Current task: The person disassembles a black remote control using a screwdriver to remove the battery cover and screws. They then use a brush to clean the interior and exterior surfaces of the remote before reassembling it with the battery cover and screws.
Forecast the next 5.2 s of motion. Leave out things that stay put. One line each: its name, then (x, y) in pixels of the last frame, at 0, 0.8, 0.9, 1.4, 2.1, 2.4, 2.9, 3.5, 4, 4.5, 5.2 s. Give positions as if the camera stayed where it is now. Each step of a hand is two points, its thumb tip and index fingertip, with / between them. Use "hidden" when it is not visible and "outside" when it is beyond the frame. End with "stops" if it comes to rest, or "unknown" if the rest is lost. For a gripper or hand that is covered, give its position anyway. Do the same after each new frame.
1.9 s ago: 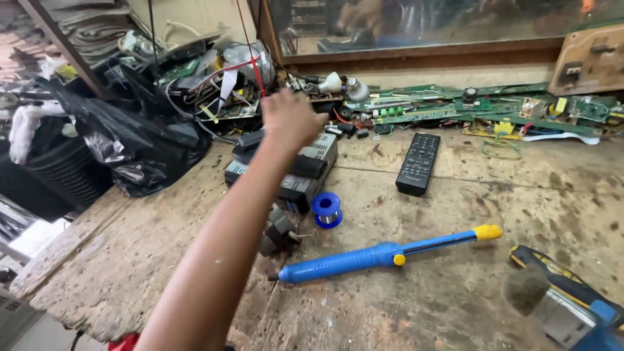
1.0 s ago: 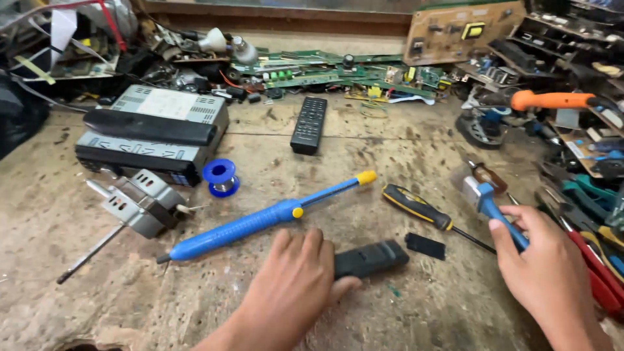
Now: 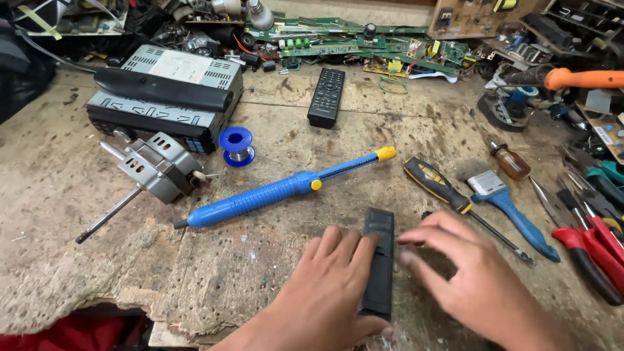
black remote control: (377, 263) (376, 266) (373, 267) (378, 264) (372, 251) (372, 250) (370, 248) (369, 249) (369, 248) (370, 246) (372, 244)
black and yellow screwdriver: (447, 193) (447, 193) (447, 193) (447, 193) (444, 189) (512, 152) (450, 152) (459, 171) (455, 150) (443, 156) (518, 159)
black battery cover: (378, 282) (400, 279) (415, 258) (404, 203) stops
silver AAA battery: hidden (358, 273) (356, 276) (376, 269) (378, 266) (372, 262) (360, 259) (358, 262) (361, 262) (363, 257) (369, 254)
silver AAA battery: hidden (371, 276) (371, 279) (375, 277) (374, 264) (371, 260) (368, 260) (368, 260) (368, 260) (369, 258) (370, 255)
left hand: (389, 337)/(374, 251) (389, 333)/(366, 214) (391, 337)/(371, 215) (390, 344)/(386, 213) (404, 320)/(363, 205) (397, 310)/(363, 202) (387, 307)/(359, 200) (387, 307)/(359, 199) (387, 309)/(367, 202) (386, 308)/(364, 202) (388, 302)/(373, 210)
right hand: (405, 260)/(399, 241) (403, 258)/(395, 260) (428, 244)/(422, 237) (439, 213)/(438, 201) (447, 199)/(455, 180) (499, 164)/(524, 103) (427, 178)/(462, 123) (425, 190)/(423, 186) (441, 165)/(461, 136) (436, 161)/(440, 154) (520, 163)/(492, 164)

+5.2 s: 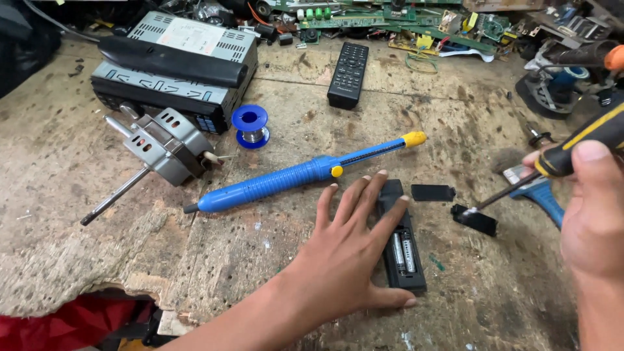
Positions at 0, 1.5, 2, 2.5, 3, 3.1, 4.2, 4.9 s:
black and yellow screwdriver: (580, 146) (499, 172) (491, 163) (572, 110) (526, 138) (525, 144) (521, 140) (526, 175)
silver AAA battery: (409, 253) (434, 244) (399, 49) stops
left hand: (416, 302)/(403, 199) (416, 305)/(399, 196) (410, 301)/(389, 209) (422, 309)/(398, 210) (416, 305)/(393, 206) (415, 304)/(393, 207) (412, 306)/(395, 213) (417, 302)/(403, 220)
right hand: (586, 151)/(544, 152) (438, 226)/(457, 238) (499, 174)/(516, 161) (556, 144)/(571, 118) (492, 169)/(503, 155) (492, 174)/(505, 154) (501, 164)/(509, 144) (497, 183)/(503, 180)

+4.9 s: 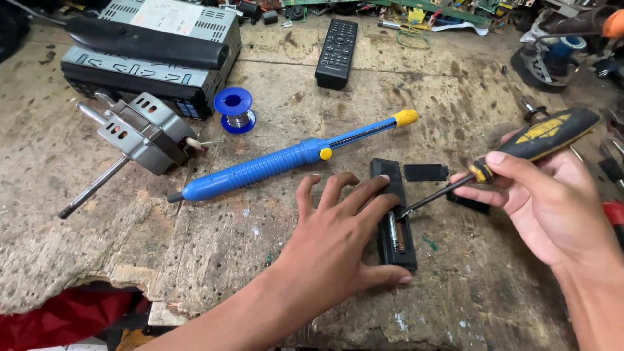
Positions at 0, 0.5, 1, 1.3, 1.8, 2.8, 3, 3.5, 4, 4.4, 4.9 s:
black remote control: (393, 216) (390, 214) (389, 214) (390, 212) (389, 214) (359, 212) (359, 212) (359, 212) (359, 212) (377, 209) (385, 201)
black and yellow screwdriver: (522, 148) (526, 163) (542, 165) (540, 171) (559, 160) outside (597, 159) (546, 174) outside (525, 188) (518, 216)
silver AAA battery: (392, 230) (395, 229) (387, 228) (385, 219) hidden hidden hidden hidden (360, 33) stops
left hand: (411, 283)/(396, 200) (410, 283)/(396, 202) (402, 284)/(390, 206) (402, 285)/(390, 205) (388, 230)/(383, 208) (374, 41)/(389, 20) (386, 14)/(382, 8) (393, 22)/(407, 2) (438, 98)/(426, 76) (433, 291)/(419, 173) (423, 283)/(389, 200)
right hand: (492, 158)/(498, 155) (506, 169)/(508, 153) (507, 175)/(517, 157) (511, 178)/(508, 177) (520, 171)/(526, 155) (609, 150)/outside (579, 164)/(605, 141) (571, 158)/(570, 150) (582, 136)/(599, 116) (549, 201)/(506, 173) (524, 210)/(492, 186)

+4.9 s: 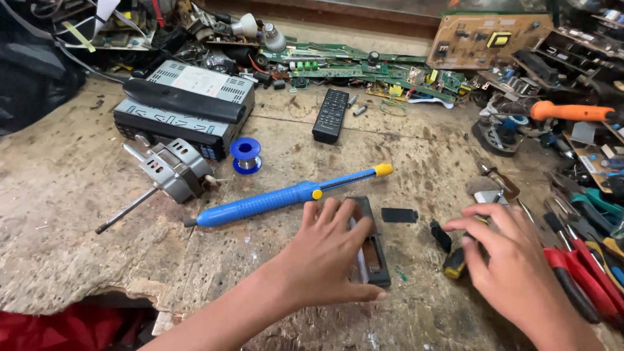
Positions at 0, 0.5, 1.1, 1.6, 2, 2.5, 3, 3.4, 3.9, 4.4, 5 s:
black remote control: (369, 242) (369, 241) (373, 258) (384, 250) (381, 250) (383, 257) (383, 260) (372, 264) (366, 267) (382, 260) (368, 259)
blue-handled paintbrush: (492, 202) (492, 202) (501, 217) (475, 214) (449, 211) (411, 206) (425, 211) (377, 238) (379, 241) (413, 230) (382, 238)
black and yellow screwdriver: (464, 252) (448, 231) stops
left hand: (387, 300)/(365, 234) (351, 231)/(340, 227) (319, 228)/(376, 219) (344, 267)/(342, 222) (333, 262)/(321, 230) (336, 266)/(321, 233) (336, 264)/(322, 232) (329, 263)/(316, 230) (325, 265)/(316, 226) (327, 267)/(317, 230) (327, 265)/(317, 231)
right hand: (470, 248)/(446, 228) (366, 271)/(399, 270) (505, 235)/(519, 229) unknown

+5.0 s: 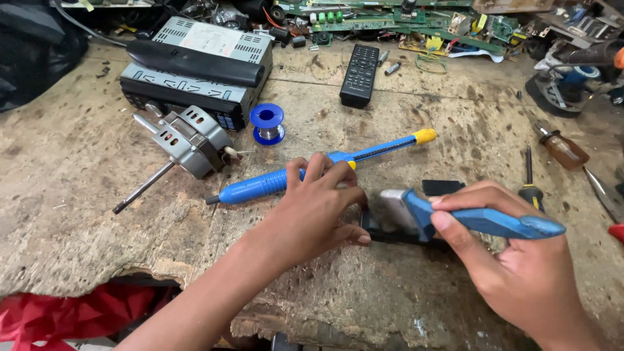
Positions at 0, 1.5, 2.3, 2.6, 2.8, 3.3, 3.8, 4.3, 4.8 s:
black remote control: (400, 233) (404, 210) (405, 197) (395, 203) (401, 199) (416, 189) (420, 191) (403, 202) (411, 201)
blue-handled paintbrush: (439, 215) (495, 209) (482, 170) (452, 180) (453, 178) (439, 209) (448, 210) (442, 205) (491, 178)
left hand: (367, 245)/(355, 207) (374, 207)/(360, 218) (382, 237)/(359, 204) (382, 237)/(358, 205) (381, 238)/(357, 203) (382, 236)/(358, 205) (382, 236)/(359, 208) (385, 236)/(363, 206) (380, 231)/(355, 205)
right hand: (443, 215)/(442, 211) (504, 206)/(504, 197) (479, 167)/(485, 167) (453, 177)/(455, 176) (451, 173)/(454, 174) (447, 203)/(448, 198) (453, 208)/(455, 206) (446, 204)/(446, 199) (489, 174)/(493, 173)

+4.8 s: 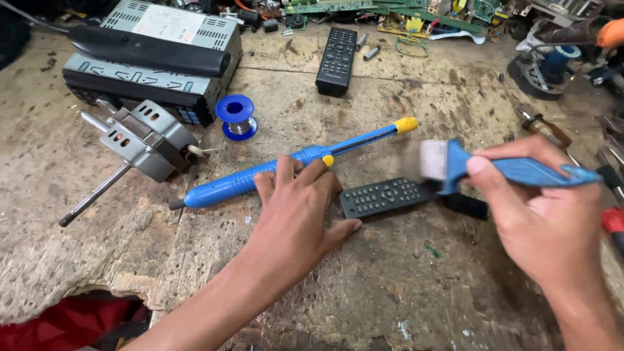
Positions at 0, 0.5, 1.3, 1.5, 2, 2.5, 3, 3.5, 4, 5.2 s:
black remote control: (390, 195) (381, 195) (381, 195) (384, 195) (401, 186) (382, 197) (385, 194) (386, 185) (374, 185) (367, 165)
blue-handled paintbrush: (473, 169) (493, 190) (482, 182) (477, 187) (407, 218) (450, 187) (463, 200) (502, 172) (450, 192) (442, 210)
left hand: (359, 229)/(332, 202) (351, 228)/(327, 195) (351, 228)/(325, 195) (352, 228)/(326, 194) (360, 242)/(328, 210) (369, 240)/(328, 217) (369, 237)/(332, 213) (372, 220)/(331, 211) (361, 214)/(335, 208) (348, 206)/(324, 200)
right hand: (471, 164)/(475, 162) (502, 183)/(505, 178) (484, 173)/(489, 173) (469, 185)/(474, 184) (410, 212)/(413, 209) (445, 182)/(457, 188) (472, 183)/(483, 192) (504, 179)/(516, 177) (452, 195)/(461, 191) (451, 219)/(448, 214)

